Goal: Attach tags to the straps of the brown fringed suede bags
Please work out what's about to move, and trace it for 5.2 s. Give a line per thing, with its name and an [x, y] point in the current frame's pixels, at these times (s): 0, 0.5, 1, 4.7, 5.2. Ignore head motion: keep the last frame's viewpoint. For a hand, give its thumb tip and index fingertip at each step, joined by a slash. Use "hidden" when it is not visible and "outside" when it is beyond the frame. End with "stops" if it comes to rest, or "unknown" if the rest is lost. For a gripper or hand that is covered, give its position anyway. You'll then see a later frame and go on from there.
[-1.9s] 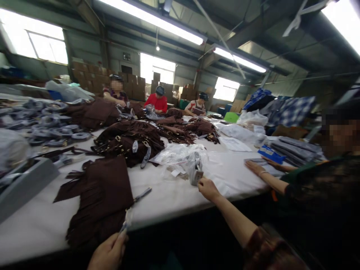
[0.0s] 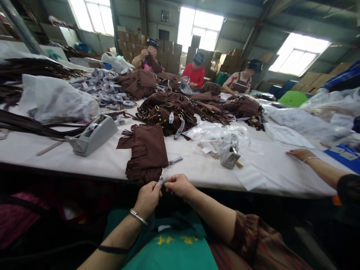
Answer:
right hand: [166, 185]/[166, 188] [163, 180]/[163, 185] [160, 182]/[158, 181] unknown

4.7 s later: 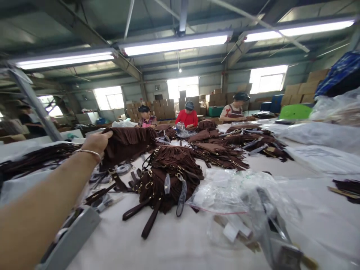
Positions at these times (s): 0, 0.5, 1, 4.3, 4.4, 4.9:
brown fringed suede bag: hidden [139, 178] [146, 243] [142, 249] [144, 250] [145, 256]
long clear plastic sleeve: hidden hidden hidden [207, 265] outside outside

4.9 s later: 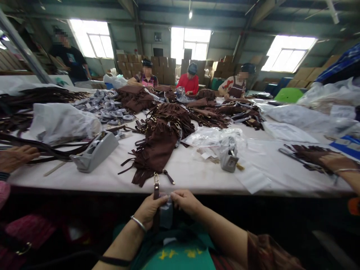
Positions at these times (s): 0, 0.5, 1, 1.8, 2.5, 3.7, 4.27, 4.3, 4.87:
long clear plastic sleeve: [166, 212] [173, 203] [169, 210] [169, 211] [168, 213] [162, 228] [166, 217] [166, 217] [168, 211]
left hand: [169, 197]/[168, 196] [166, 220]/[165, 222] [168, 192]/[167, 192] [168, 191]/[167, 190] [168, 199]/[167, 199] [158, 190]/[159, 193] [155, 186]/[158, 189] [155, 185]/[158, 189] [155, 192]/[160, 195]
right hand: [170, 199]/[169, 205] [174, 194]/[175, 198] [170, 204]/[170, 206] [170, 206]/[169, 209] [166, 206]/[165, 207] [162, 214]/[165, 219] [161, 192]/[162, 195] [161, 191]/[162, 195] [158, 183]/[158, 187]

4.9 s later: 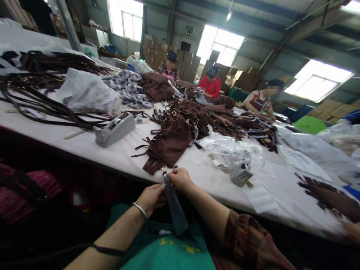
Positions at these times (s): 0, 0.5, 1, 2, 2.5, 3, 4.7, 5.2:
long clear plastic sleeve: [175, 205] [163, 201] [166, 196] [160, 201] [162, 197] [158, 184] [166, 182] [165, 182]
left hand: [168, 183]/[169, 187] [164, 177]/[164, 182] [167, 184]/[170, 190] [166, 188]/[164, 195] [166, 181]/[167, 185] [161, 189]/[161, 195] [169, 187]/[165, 192] unknown
right hand: [168, 175]/[168, 179] [167, 183]/[168, 187] [168, 176]/[168, 179] [167, 184]/[165, 183] [169, 181]/[167, 179] [163, 185]/[163, 183] [262, 163]/[259, 165] [254, 168]/[255, 171]

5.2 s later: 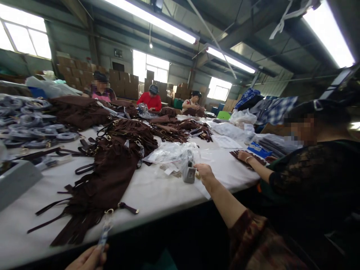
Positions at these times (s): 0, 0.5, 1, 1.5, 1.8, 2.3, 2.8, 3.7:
long clear plastic sleeve: [102, 237] [102, 236] [101, 242] [104, 239] [102, 239] [98, 249] outside outside
right hand: [194, 166]/[194, 168] [193, 176]/[193, 178] [112, 239]/[119, 247] [102, 246]/[110, 252] [99, 246]/[109, 252] [107, 246]/[103, 253] [99, 248]/[97, 252] [111, 236]/[108, 249]

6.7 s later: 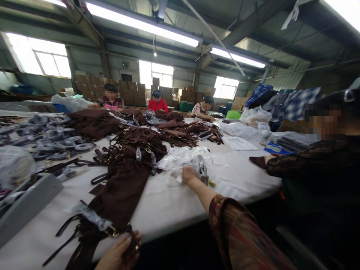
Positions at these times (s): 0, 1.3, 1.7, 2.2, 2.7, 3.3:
long clear plastic sleeve: [91, 216] [90, 222] stops
small clear plastic sleeve: hidden [142, 258] [141, 255] [144, 261] [140, 248] [140, 256]
left hand: [135, 240]/[135, 233] [134, 235]/[134, 235] [136, 235]/[134, 237] [134, 237]/[130, 241] [132, 236]/[130, 237] [136, 233]/[133, 238]

